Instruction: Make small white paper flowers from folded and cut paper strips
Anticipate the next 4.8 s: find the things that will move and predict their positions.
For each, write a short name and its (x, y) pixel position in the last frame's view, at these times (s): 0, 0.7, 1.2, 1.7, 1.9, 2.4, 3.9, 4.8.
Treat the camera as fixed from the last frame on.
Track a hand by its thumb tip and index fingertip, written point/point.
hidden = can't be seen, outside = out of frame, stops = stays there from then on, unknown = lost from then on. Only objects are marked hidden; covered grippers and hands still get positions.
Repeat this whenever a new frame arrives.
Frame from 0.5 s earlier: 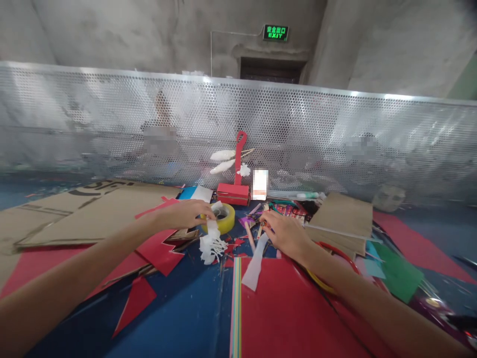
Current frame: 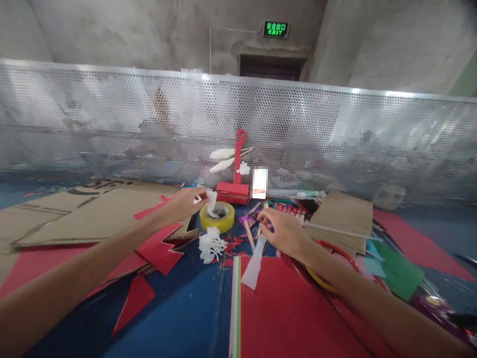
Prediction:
short white paper strip: (212, 202) (238, 210) (238, 228) (237, 235) (240, 239) (248, 242) (249, 224) (238, 222)
left hand: (210, 200)/(208, 203) (242, 217)/(239, 214) (240, 230)/(239, 224) (239, 233)/(237, 240) (237, 236)/(236, 242) (240, 243)/(238, 244) (246, 236)/(246, 232) (246, 216)/(240, 216)
right hand: (263, 224)/(260, 221) (248, 219)/(249, 221) (245, 231)/(246, 240) (240, 240)/(247, 236) (244, 237)/(246, 237) (247, 247)/(242, 243) (250, 220)/(253, 225) (250, 232)/(246, 209)

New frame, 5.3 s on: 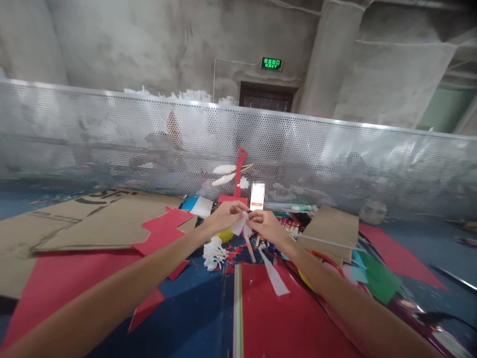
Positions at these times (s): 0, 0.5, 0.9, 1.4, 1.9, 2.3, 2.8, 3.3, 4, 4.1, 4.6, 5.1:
short white paper strip: (241, 224) (245, 231) (244, 233) (243, 232) (246, 232) (245, 232) (244, 233) (245, 233) (245, 234) (245, 235) (247, 231) (244, 229)
left hand: (245, 216)/(248, 214) (242, 222)/(243, 220) (243, 224)/(247, 221) (245, 224)/(247, 219) (246, 222)/(246, 223) (244, 223)/(245, 222) (237, 222)/(244, 221) (239, 225)/(244, 224) (237, 229)/(243, 229) (237, 231)/(242, 231) (242, 230)/(239, 233) (244, 228)/(241, 231)
right hand: (247, 224)/(245, 220) (247, 231)/(244, 229) (244, 233)/(243, 233) (244, 235)/(241, 231) (245, 232)/(246, 233) (246, 234)/(244, 233) (246, 235)/(246, 236) (246, 236)/(245, 237) (248, 236)/(246, 237) (248, 236)/(245, 238) (244, 242)/(242, 227) (245, 231)/(244, 231)

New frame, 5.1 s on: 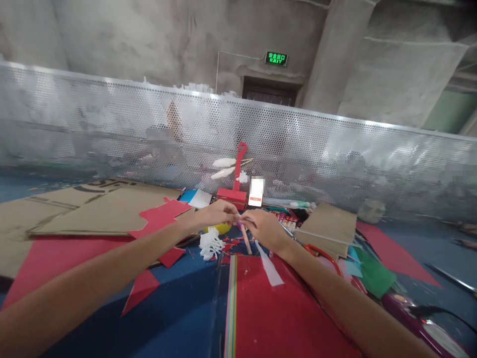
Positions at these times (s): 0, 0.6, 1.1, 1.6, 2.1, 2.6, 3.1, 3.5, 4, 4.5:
right hand: (242, 222)/(241, 223) (245, 220)/(242, 222) (245, 216)/(243, 220) (246, 213)/(246, 217) (248, 209)/(249, 225) (248, 212)/(252, 226) (246, 217)/(245, 217) (247, 217)/(247, 229) (247, 217)/(245, 219) (246, 216)/(246, 212)

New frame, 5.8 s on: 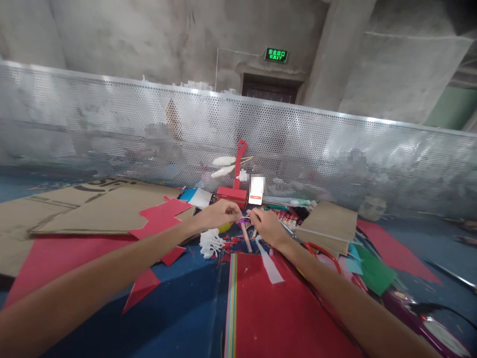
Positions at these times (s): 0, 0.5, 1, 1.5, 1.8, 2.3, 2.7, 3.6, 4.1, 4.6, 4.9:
short white paper strip: (245, 216) (243, 216) (244, 218) (244, 221) (241, 223) (241, 223) (239, 225) (237, 223) (237, 217) stops
left hand: (241, 217)/(240, 220) (237, 217)/(239, 220) (233, 220)/(240, 222) (235, 222)/(239, 225) (234, 222)/(237, 224) (235, 224)/(237, 224) (234, 225)/(236, 226) (208, 228)/(218, 228) (227, 221)/(229, 221) (236, 217)/(238, 212) (237, 215)/(238, 213)
right hand: (248, 212)/(253, 225) (247, 215)/(246, 217) (252, 215)/(245, 217) (251, 214)/(244, 214) (242, 224)/(242, 224) (243, 224)/(241, 227) (241, 228)/(239, 230) (242, 228)/(241, 229) (240, 223)/(241, 225) stops

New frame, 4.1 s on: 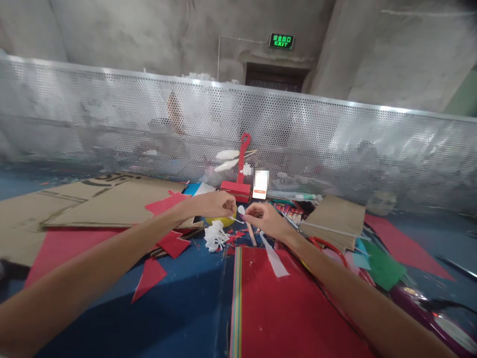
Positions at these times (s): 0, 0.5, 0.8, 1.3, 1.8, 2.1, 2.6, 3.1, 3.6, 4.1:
left hand: (231, 215)/(233, 215) (240, 211)/(242, 206) (241, 209)/(242, 207) (245, 209)/(245, 206) (246, 209)/(244, 210) (246, 207)/(245, 207) (239, 209)/(237, 206) (210, 228)/(216, 227) (220, 220)/(221, 221) (241, 213)/(241, 207)

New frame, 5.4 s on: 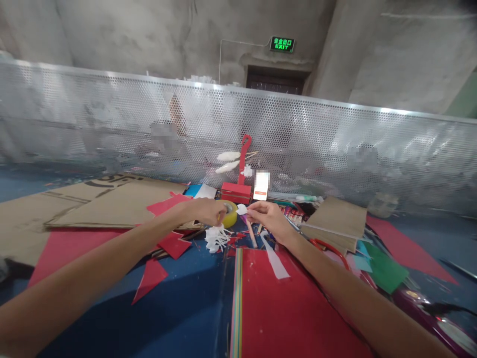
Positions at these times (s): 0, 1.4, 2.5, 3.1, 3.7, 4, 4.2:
short white paper strip: (241, 209) (239, 217) (239, 218) (240, 209) stops
left hand: (220, 227)/(220, 223) (240, 208)/(242, 212) (209, 234)/(215, 230) (219, 218)/(218, 221) (245, 220)/(239, 223) stops

